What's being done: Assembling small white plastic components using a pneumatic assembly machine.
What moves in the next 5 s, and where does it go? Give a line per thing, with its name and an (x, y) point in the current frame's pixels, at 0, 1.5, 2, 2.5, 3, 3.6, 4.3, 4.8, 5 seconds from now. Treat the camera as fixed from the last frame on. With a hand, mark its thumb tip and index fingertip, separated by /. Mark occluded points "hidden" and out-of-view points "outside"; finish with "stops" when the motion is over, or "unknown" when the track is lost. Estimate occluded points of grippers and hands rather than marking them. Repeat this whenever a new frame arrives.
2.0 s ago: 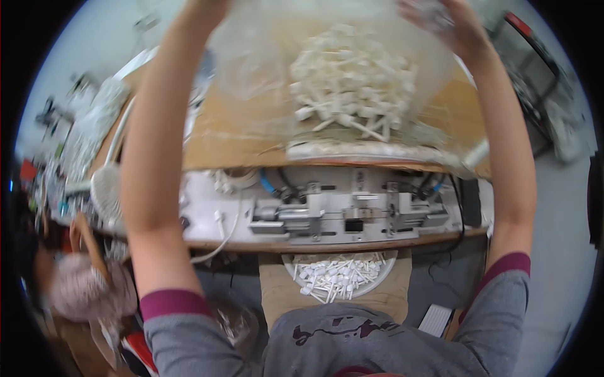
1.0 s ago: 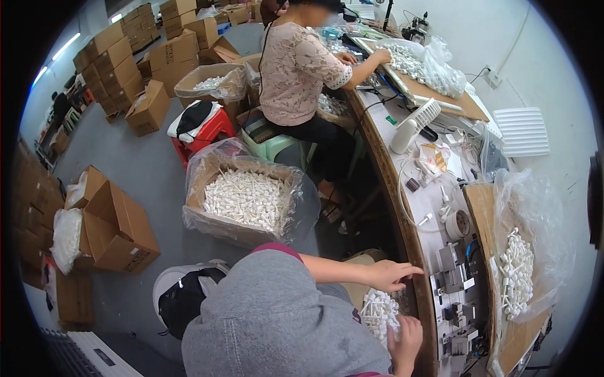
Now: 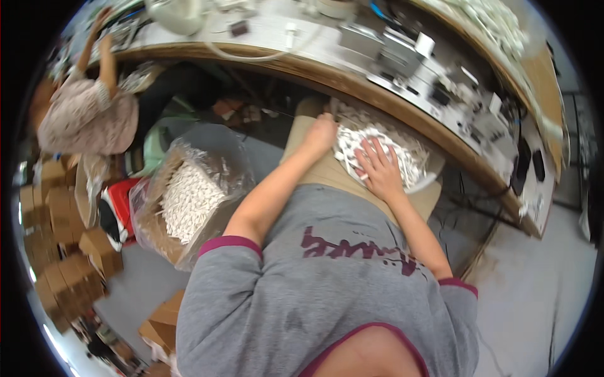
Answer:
round basin of white parts: (382, 151) (458, 133) stops
white plastic applicator cap: hidden hidden (459, 19) (444, 88) (447, 82) (445, 88) (455, 87) hidden hidden
white plastic applicator cap: hidden hidden hidden hidden (481, 102) (485, 129) (466, 120) (442, 83) (442, 82)
white plastic applicator cap: hidden hidden hidden hidden (506, 122) (485, 149) (470, 147) (507, 119) (503, 111)
left hand: (336, 124)/(329, 122) (479, 15)/(492, 15) (471, 35)/(469, 22) (424, 119)/(437, 107) (429, 111)/(438, 103) (429, 122)/(442, 108) (456, 139)/(469, 111) (429, 121)/(436, 106) (430, 121)/(436, 106)
right hand: (360, 171)/(357, 151) (518, 56)/(522, 42) (493, 44)/(494, 36) (511, 52)/(517, 43) (499, 103)/(508, 90) (485, 125)/(493, 107) (468, 129)/(477, 107) (501, 122)/(505, 110) (496, 132)/(507, 120)

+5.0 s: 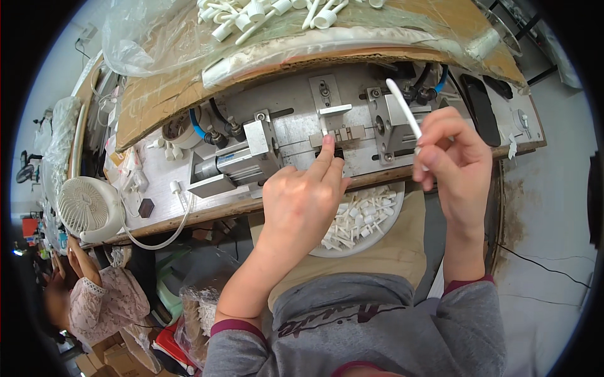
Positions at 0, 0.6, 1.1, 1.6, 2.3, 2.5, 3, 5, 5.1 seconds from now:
white plastic applicator cap: (408, 115) (326, 137) (324, 133) hidden hidden hidden hidden hidden hidden
white plastic applicator cap: hidden hidden hidden (313, 128) (325, 128) (324, 129) hidden hidden hidden
white plastic applicator cap: hidden hidden hidden hidden outside (396, 32) (328, 168) hidden hidden
white plastic applicator cap: hidden hidden hidden hidden outside (428, 39) (407, 127) (331, 156) (331, 156)
left hand: (341, 183)/(335, 165) (328, 26)/(321, 15) (329, 11)/(322, 1) (323, 173)/(329, 131) (337, 187)/(335, 164) (337, 183)/(336, 155) (332, 191)/(333, 166) (319, 194)/(316, 167) (323, 193)/(321, 169)
right hand: (413, 157)/(420, 123) (347, 192)/(345, 182) (337, 184)/(333, 169) outside outside (381, 51)/(388, 17) (401, 159)/(389, 122) (282, 5)/outside (278, 0)/outside

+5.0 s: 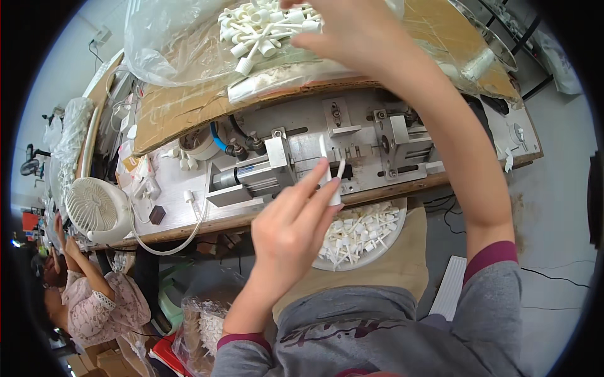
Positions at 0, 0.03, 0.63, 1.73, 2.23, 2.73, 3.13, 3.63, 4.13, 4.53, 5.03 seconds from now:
white plastic applicator cap: (326, 160) (326, 158) (335, 145) hidden hidden hidden hidden hidden hidden hidden hidden
white plastic applicator cap: hidden hidden hidden (407, 115) (391, 167) (339, 173) (336, 150) hidden hidden hidden hidden
white plastic applicator cap: hidden hidden hidden (415, 143) (409, 147) (391, 161) (415, 179) (345, 178) (333, 147) (341, 208) hidden
white plastic applicator cap: hidden hidden hidden (424, 171) (405, 205) (398, 210) (415, 216) (405, 221) (415, 198) (320, 161) (335, 147)
left hand: (328, 207)/(327, 182) (332, 206)/(331, 185) (344, 200)/(343, 181) (343, 205)/(344, 184) (354, 205)/(351, 184) (347, 208)/(343, 187) (347, 199)/(345, 179) (352, 211)/(353, 189) (353, 205)/(352, 183) (327, 201)/(326, 170) (344, 198)/(343, 182)
right hand: (298, 34)/(295, 7) (294, 28)/(289, 3) (320, 22)/(320, 14) (410, 128)/(404, 152) (402, 150)/(388, 192) (394, 163)/(380, 199) (413, 167)/(402, 197) (405, 164)/(393, 195) (433, 147)/(416, 171) (281, 52)/(279, 32) (273, 35)/(276, 29)

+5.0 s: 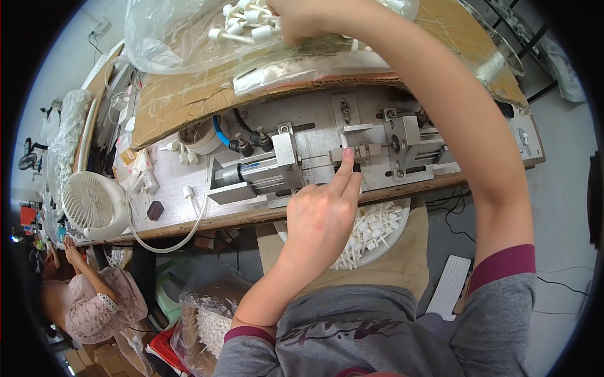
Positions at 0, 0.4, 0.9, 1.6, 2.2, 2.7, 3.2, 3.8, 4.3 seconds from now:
white plastic applicator cap: hidden hidden (367, 170) (344, 143) hidden hidden hidden hidden hidden
white plastic applicator cap: hidden hidden (378, 189) (398, 181) (346, 149) (350, 165) hidden hidden hidden
white plastic applicator cap: hidden hidden (403, 109) (439, 136) (444, 154) (382, 218) (349, 180) (343, 147) hidden
white plastic applicator cap: hidden hidden (408, 135) (438, 158) (433, 166) (397, 214) (418, 193) (413, 192) (367, 210)
white plastic applicator cap: hidden hidden hidden hidden (388, 142) (383, 146) (396, 138) (413, 141) (432, 159)
left hand: (352, 197)/(352, 180) (351, 197)/(351, 180) (358, 212)/(349, 165) (354, 197)/(351, 176) (352, 202)/(354, 182) (394, 241)/(387, 197) (355, 214)/(354, 185) (361, 207)/(357, 173) (375, 232)/(368, 203)
right hand: (283, 24)/(286, 18) outside (375, 123)/(368, 135) (425, 134)/(415, 147) (416, 153)/(407, 141) (384, 177)/(381, 155) (393, 169)/(388, 148) (414, 171)/(407, 159) (418, 176)/(428, 138)

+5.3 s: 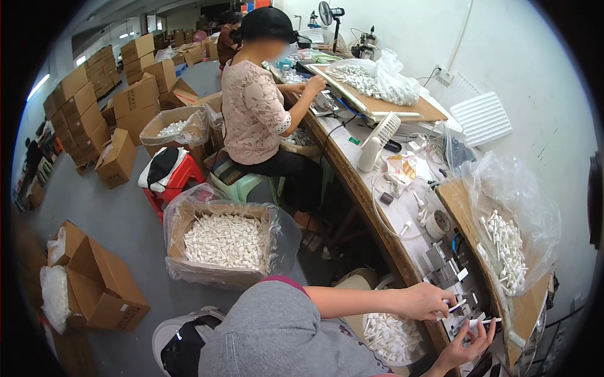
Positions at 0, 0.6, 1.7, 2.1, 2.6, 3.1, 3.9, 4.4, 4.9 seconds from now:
white plastic applicator cap: (455, 306) (460, 307) (459, 297) (461, 293) (458, 298) (458, 303) hidden hidden hidden
white plastic applicator cap: (482, 323) (493, 313) (473, 312) (472, 312) (468, 312) (472, 313) (459, 306) (467, 297) (470, 304)
left hand: (432, 321)/(441, 317) (434, 325)/(444, 321) (443, 311)/(453, 304) (439, 308)/(451, 303) (436, 313)/(448, 308) (434, 322)/(438, 315) (497, 260)/(498, 257) (502, 259)/(504, 255) (477, 289)/(489, 283)
right hand: (472, 324)/(480, 323) (485, 310)/(495, 310) (455, 325)/(468, 319) (450, 326)/(463, 322) (445, 328)/(458, 322) (454, 328)/(465, 323) (438, 324)/(448, 316) (440, 320)/(446, 316) (515, 292)/(521, 284)

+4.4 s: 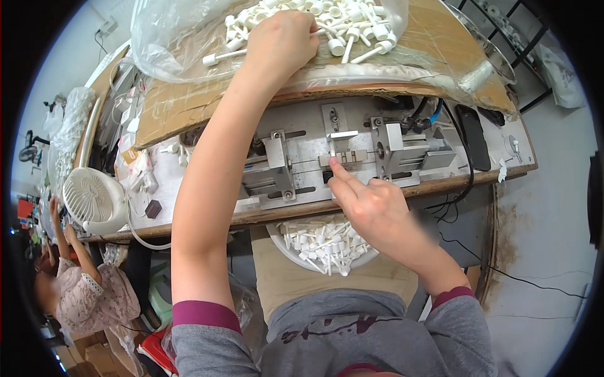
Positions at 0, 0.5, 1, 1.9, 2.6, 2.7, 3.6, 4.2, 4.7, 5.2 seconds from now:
white plastic applicator cap: (332, 151) (341, 185) hidden hidden hidden hidden hidden hidden hidden hidden
white plastic applicator cap: hidden (321, 111) (331, 159) (338, 165) hidden hidden hidden hidden hidden hidden
white plastic applicator cap: hidden hidden (337, 49) (366, 175) (314, 175) (314, 174) (335, 149) (334, 178) hidden hidden
white plastic applicator cap: hidden hidden hidden (376, 141) (334, 147) (334, 148) hidden hidden hidden hidden
white plastic applicator cap: hidden hidden hidden hidden hidden hidden hidden (315, 111) (334, 174) (338, 148)
white plastic applicator cap: hidden hidden hidden hidden hidden hidden hidden (340, 107) (392, 152) (383, 177)
white plastic applicator cap: hidden hidden hidden hidden hidden hidden hidden (341, 91) (439, 175) (412, 232)
left hand: (314, 33)/(310, 25) (321, 145)/(324, 111) (334, 206)/(337, 190) (351, 222)/(354, 176) (316, 206)/(316, 184) (315, 206)/(315, 184) (339, 200)/(340, 183) (346, 172)/(318, 114) (341, 209)/(338, 188) (343, 202)/(344, 179)
right hand: (349, 203)/(348, 193) (396, 38)/(388, 20) (348, 46)/(348, 30) (401, 169)/(384, 136) (343, 201)/(339, 182) (341, 201)/(338, 181) (356, 49)/(331, 37) (357, 111)/(337, 69) (397, 158)/(393, 133) (373, 209)/(376, 216)

